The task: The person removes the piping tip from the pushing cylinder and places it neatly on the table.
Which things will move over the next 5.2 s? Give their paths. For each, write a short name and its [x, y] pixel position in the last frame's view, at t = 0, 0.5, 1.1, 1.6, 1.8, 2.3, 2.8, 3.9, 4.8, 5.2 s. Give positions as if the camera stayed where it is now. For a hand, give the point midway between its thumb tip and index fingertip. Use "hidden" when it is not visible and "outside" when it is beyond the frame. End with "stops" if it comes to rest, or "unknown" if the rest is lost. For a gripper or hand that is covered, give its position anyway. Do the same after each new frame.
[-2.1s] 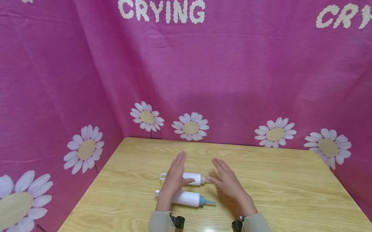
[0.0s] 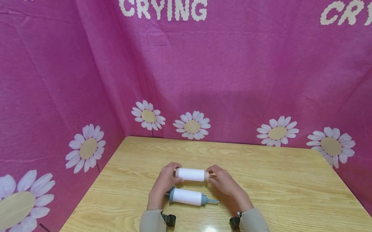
white piping cylinder with pink plunger: [191, 174] [197, 174] [210, 174] [218, 175] stops
pink piping tip: [213, 176] [220, 176] [235, 178] [244, 178] [245, 179] [245, 178] hidden [244, 179] hidden hidden
pink screw ring: [207, 175] [213, 175] [227, 177] [236, 178] stops
left hand: [185, 171] [191, 170] [203, 170] [210, 171] stops
right hand: [208, 174] [213, 173] [227, 174] [235, 176] [236, 176] [238, 171] [237, 173] [234, 176] [236, 170] [237, 175]

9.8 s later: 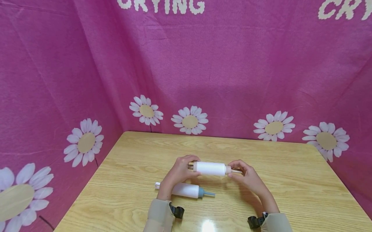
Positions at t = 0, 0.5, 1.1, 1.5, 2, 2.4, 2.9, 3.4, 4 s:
white piping cylinder with pink plunger: [210, 168] [208, 167] [206, 173] [205, 176] stops
pink piping tip: [237, 171] [239, 170] [238, 170] [238, 171] [237, 172] [237, 172] [236, 172] [225, 173] [224, 173]
pink screw ring: [228, 169] [232, 169] [232, 168] [231, 169] [230, 169] [230, 169] [228, 170] [219, 172] [218, 171]
left hand: [203, 166] [201, 165] [200, 169] [200, 172] [199, 173] [199, 173] [202, 164] [217, 170] [218, 168]
right hand: [229, 167] [231, 166] [231, 166] [231, 167] [231, 167] [231, 167] [229, 168] [220, 170] [227, 167]

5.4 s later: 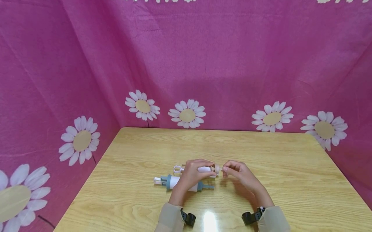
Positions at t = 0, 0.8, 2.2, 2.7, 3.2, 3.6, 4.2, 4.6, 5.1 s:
pink piping tip: [221, 169] [219, 167] [213, 165] [219, 166] [225, 166] [227, 165] [230, 166] stops
pink screw ring: [217, 169] [215, 166] [227, 164] [236, 165] [246, 165] [253, 164] [260, 165] [260, 166] [260, 171]
left hand: [216, 166] [215, 164] [213, 162] [218, 162] [224, 163] [227, 163] [231, 163] stops
right hand: [224, 167] [216, 164] [228, 161] [236, 162] [246, 162] [253, 162] [259, 163] [259, 164] [259, 167]

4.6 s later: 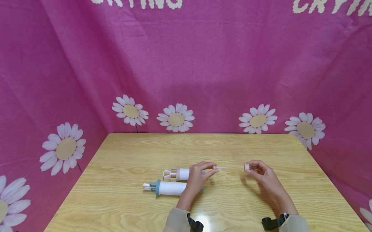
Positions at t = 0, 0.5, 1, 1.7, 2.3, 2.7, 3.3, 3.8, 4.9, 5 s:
pink piping tip: [219, 168] [219, 168] [220, 168] [222, 172] [226, 176] stops
pink screw ring: [246, 167] [247, 171] [248, 175] [249, 177] [249, 177] [249, 177] [249, 177] [249, 177] hidden hidden
left hand: [219, 165] [218, 165] [219, 165] [223, 170] [228, 174] [225, 174] [225, 177] [225, 178] [211, 168] [207, 168]
right hand: [246, 165] [246, 168] [247, 173] [247, 175] [247, 175] [246, 175] [246, 175] [246, 175] [230, 166] [226, 167]

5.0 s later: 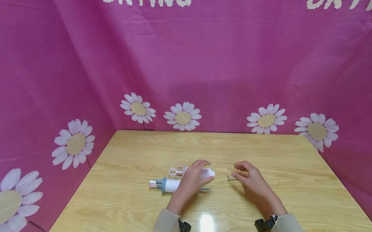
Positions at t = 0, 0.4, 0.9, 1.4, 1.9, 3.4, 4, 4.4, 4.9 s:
white piping cylinder with blue ends: [174, 186] [174, 186] [174, 186] [178, 186] [179, 186] [208, 179] [213, 180] [211, 179] [210, 181]
left hand: [214, 168] [197, 172] [178, 178] [169, 182] [169, 183] [195, 177] stops
right hand: [233, 167] [217, 172] [202, 182] [198, 186] [199, 184] [228, 180] [233, 181] [233, 177] [230, 181]

